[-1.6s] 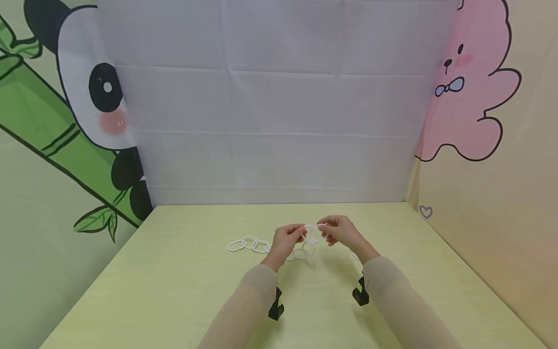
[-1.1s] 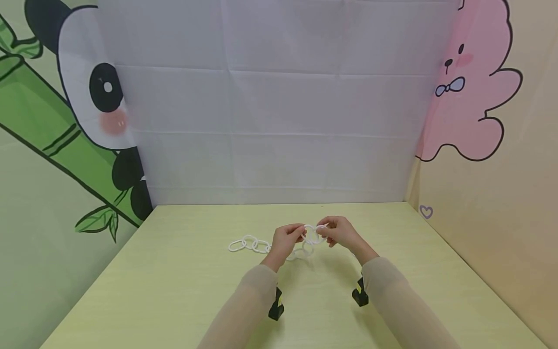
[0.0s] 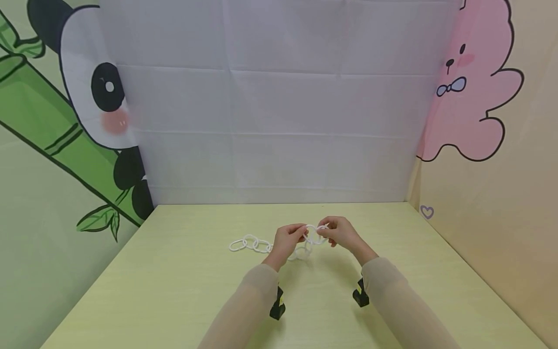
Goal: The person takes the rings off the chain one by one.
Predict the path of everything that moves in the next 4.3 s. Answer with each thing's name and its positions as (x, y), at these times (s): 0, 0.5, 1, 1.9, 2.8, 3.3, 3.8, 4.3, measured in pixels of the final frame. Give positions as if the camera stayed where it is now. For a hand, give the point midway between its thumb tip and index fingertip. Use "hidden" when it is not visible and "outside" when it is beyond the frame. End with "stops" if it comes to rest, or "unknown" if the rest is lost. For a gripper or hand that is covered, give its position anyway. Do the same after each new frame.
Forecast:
white oval plastic ring: (319, 234) (319, 234) (322, 232) (328, 223) (338, 215) (342, 213) (350, 211) (359, 210)
right hand: (309, 230) (308, 230) (311, 226) (320, 216) (331, 208) (337, 206) (346, 205) (355, 205)

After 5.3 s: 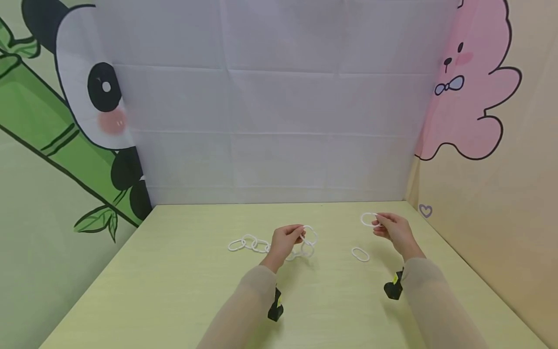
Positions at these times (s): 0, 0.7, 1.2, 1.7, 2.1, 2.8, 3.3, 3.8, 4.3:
white oval plastic ring: (370, 220) (373, 230) (373, 237) (373, 244) (374, 247) (375, 250) stops
right hand: (367, 215) (371, 226) (370, 232) (369, 238) (369, 242) (372, 246) (374, 248) stops

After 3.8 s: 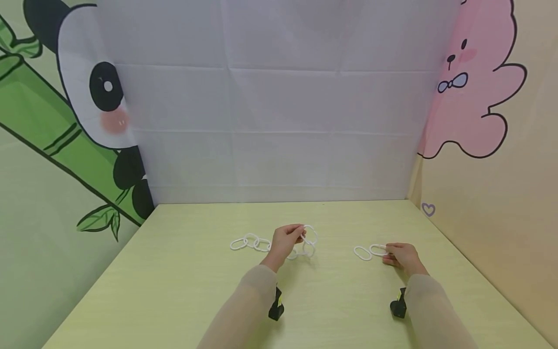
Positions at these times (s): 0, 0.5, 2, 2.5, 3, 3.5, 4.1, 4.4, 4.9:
right hand: (378, 247) (380, 247) (381, 218) (375, 204) (366, 195) (352, 191) (337, 192) (330, 193) (319, 198)

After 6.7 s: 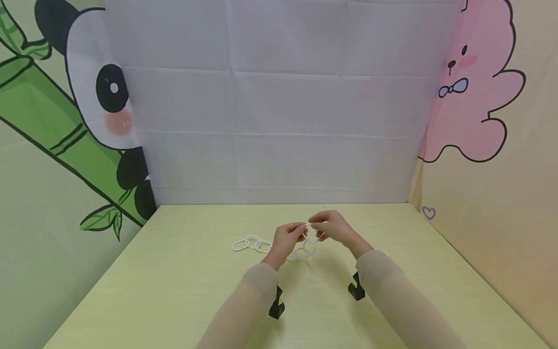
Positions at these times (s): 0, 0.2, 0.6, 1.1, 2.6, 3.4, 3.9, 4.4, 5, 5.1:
white oval plastic ring: (310, 231) (310, 232) (310, 233) (312, 233) (313, 226) (319, 222) (318, 223) (314, 226) stops
left hand: (298, 225) (298, 225) (299, 225) (301, 226) (305, 240) (299, 235) stops
right hand: (303, 223) (302, 224) (302, 226) (302, 226) (308, 220) (314, 217) (313, 219) (311, 221) stops

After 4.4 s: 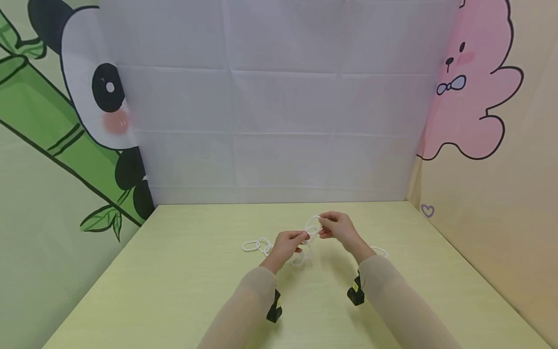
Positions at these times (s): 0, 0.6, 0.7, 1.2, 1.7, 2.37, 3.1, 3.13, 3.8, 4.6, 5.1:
white oval plastic ring: (314, 224) (310, 223) (310, 222) (309, 222) (307, 222) (305, 221) (306, 218) (306, 217) (307, 214) (318, 197) (331, 194)

